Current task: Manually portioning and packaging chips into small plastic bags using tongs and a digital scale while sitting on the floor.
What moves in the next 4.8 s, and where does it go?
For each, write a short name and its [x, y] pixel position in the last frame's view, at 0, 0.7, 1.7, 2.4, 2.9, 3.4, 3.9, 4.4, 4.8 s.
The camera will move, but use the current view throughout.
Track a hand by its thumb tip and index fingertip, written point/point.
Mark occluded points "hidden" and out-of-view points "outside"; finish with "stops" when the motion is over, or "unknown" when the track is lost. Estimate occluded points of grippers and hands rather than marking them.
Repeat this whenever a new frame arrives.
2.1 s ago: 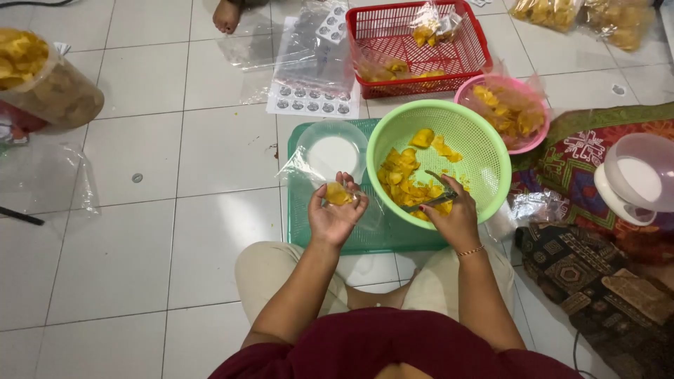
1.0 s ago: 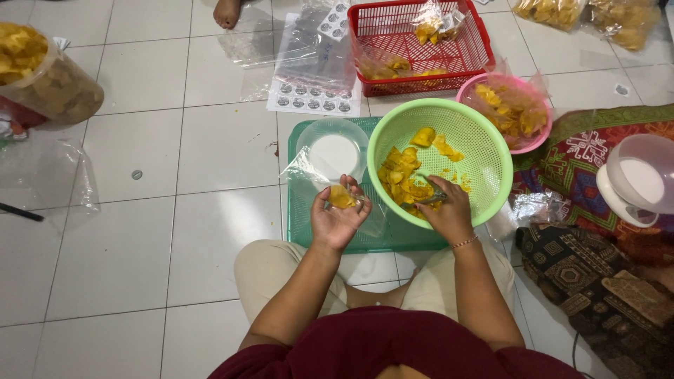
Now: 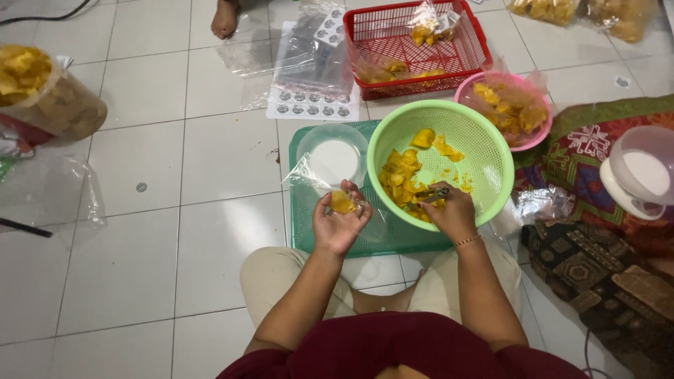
small clear plastic bag of chips: [338, 199] [339, 199] [337, 199] [332, 142] [342, 131] [343, 164] [322, 195] [329, 180] [344, 142]
metal tongs: [432, 196] [428, 199] [432, 194] [495, 138] [466, 149] [461, 172] [430, 186] [467, 173] [490, 163]
left hand: [327, 194]/[342, 181] [328, 195]/[343, 182] [328, 196]/[343, 183] [321, 138]/[333, 126] [330, 123]/[342, 112] [328, 157]/[341, 146] [308, 188]/[323, 172] [316, 175]/[330, 162] [329, 136]/[342, 124]
right hand: [422, 204]/[431, 191] [421, 211]/[428, 192] [422, 202]/[431, 194] [492, 136]/[509, 126] [470, 155]/[476, 141] [457, 181]/[467, 158] [417, 199]/[429, 183] [456, 174]/[468, 168] [489, 164]/[496, 156]

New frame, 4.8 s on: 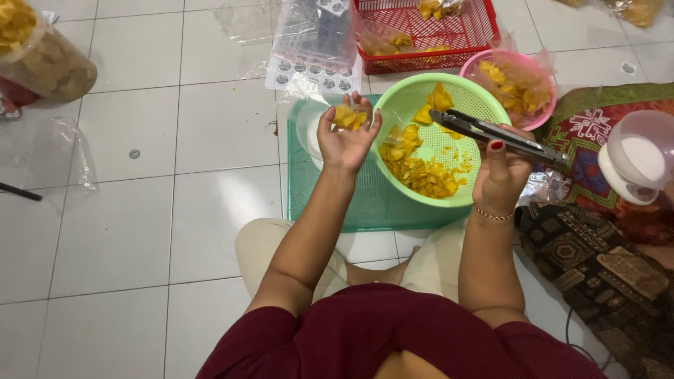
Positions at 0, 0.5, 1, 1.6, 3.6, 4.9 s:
small clear plastic bag of chips: [347, 116] [344, 129] [336, 147] [340, 149] [343, 159] [345, 156]
metal tongs: [497, 136] [473, 155] [426, 149] [459, 154] hidden hidden
left hand: [331, 109]/[344, 96] [329, 122]/[341, 109] [322, 140]/[336, 129] [326, 142]/[340, 131] [331, 151]/[344, 137] [334, 149]/[347, 136]
right hand: [497, 137]/[504, 129] [455, 154]/[470, 148] [414, 155]/[429, 144] [444, 156]/[456, 149] [567, 101]/[560, 98] unknown

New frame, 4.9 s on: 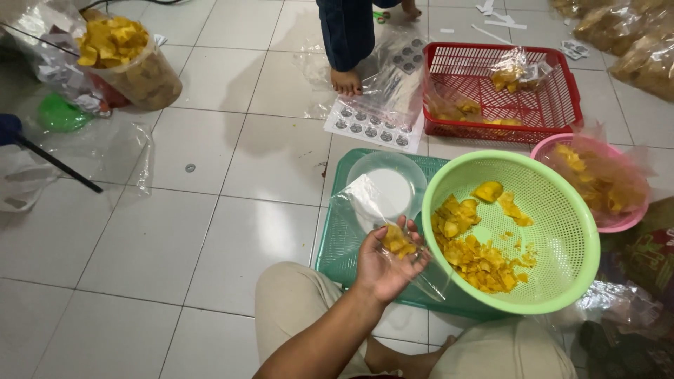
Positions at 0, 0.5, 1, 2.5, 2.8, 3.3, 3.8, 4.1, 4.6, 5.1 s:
small clear plastic bag of chips: [395, 238] [395, 239] [388, 241] [366, 255] stops
metal tongs: hidden hidden hidden [498, 246] [494, 252] [528, 255] [544, 261] [522, 258] [514, 257] [521, 259]
left hand: [384, 228]/[401, 216] [383, 228]/[399, 217] [377, 231]/[394, 219] [352, 247]/[371, 232] [351, 246]/[371, 232] [355, 245]/[374, 232] stops

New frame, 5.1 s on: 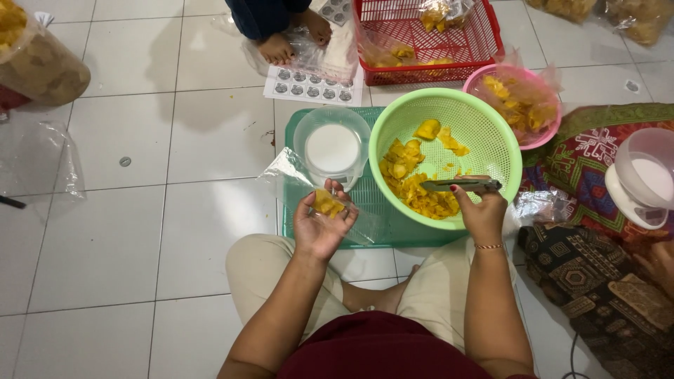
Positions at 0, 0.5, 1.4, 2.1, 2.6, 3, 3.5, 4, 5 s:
small clear plastic bag of chips: [323, 200] [325, 202] [335, 187] [328, 187] [317, 193] [317, 197] [323, 194] [336, 192] [340, 191]
metal tongs: [461, 185] [467, 186] [442, 220] [408, 231] [456, 185] [449, 180] [480, 194] [431, 225] [414, 223]
left hand: [312, 194]/[327, 179] [312, 193]/[327, 180] [319, 179]/[336, 165] [328, 183]/[339, 170] [309, 189]/[322, 175] [311, 193]/[324, 179] [317, 189]/[330, 176] [326, 184]/[342, 171] [341, 188]/[358, 177]
right hand: [453, 190]/[461, 185] [457, 188]/[467, 183] [433, 237]/[448, 217] [398, 242]/[410, 229] [445, 191]/[455, 180] [441, 183]/[449, 174] [476, 197]/[483, 190] [419, 241]/[431, 222] [406, 233]/[420, 222]

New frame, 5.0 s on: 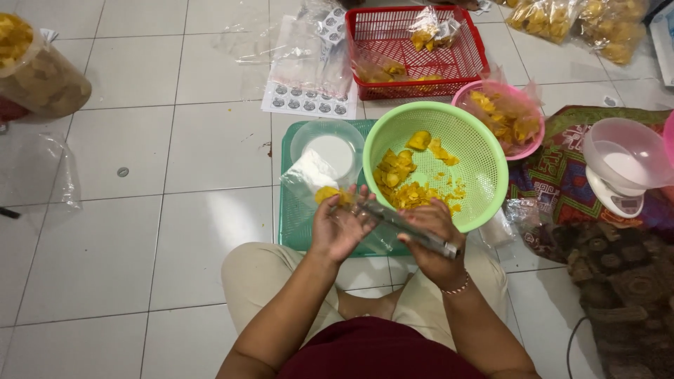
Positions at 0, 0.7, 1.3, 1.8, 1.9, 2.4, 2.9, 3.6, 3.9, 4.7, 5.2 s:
small clear plastic bag of chips: [333, 198] [330, 202] [325, 216] [329, 218] [328, 218] [329, 218] [327, 218] [330, 215] [332, 212] [333, 217] [334, 218]
metal tongs: [402, 225] [419, 221] [468, 180] [444, 188] [449, 186] [459, 188] [435, 189] [472, 196] [453, 224] [450, 200] [456, 193]
left hand: [333, 195]/[350, 184] [298, 191]/[315, 182] [298, 198]/[308, 191] [301, 199]/[312, 192] [301, 200]/[312, 192] [301, 199]/[312, 193] [300, 200]/[311, 192] [305, 196]/[313, 191] [310, 193]/[318, 191] [306, 196]/[315, 191] [305, 198]/[317, 190]
right hand: [395, 234]/[408, 224] [405, 230]/[416, 217] [458, 188]/[475, 171] [436, 190]/[448, 186] [440, 190]/[449, 186] [451, 193]/[461, 184] [426, 196]/[431, 181] [472, 207]/[480, 188] [452, 241]/[460, 214] [441, 203]/[464, 187] [449, 197]/[457, 189]

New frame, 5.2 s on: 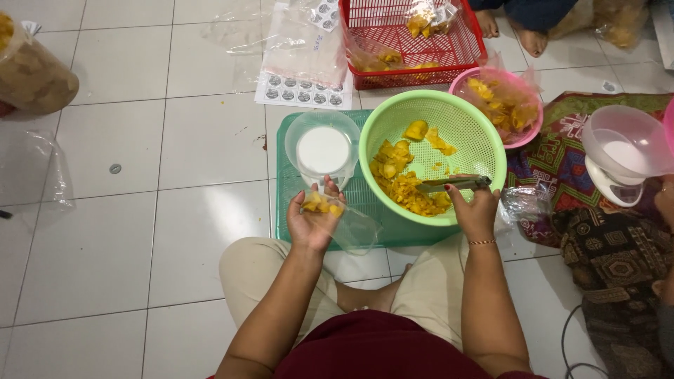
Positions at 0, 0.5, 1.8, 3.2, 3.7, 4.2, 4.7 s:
metal tongs: [454, 183] [455, 182] [479, 201] [447, 181] [460, 179] [467, 199] [410, 221]
right hand: [447, 187]/[455, 179] [449, 185]/[458, 179] [485, 206]/[488, 192] [439, 184]/[446, 177] [458, 184]/[463, 177] [470, 207]/[473, 191] [401, 239]/[412, 213]

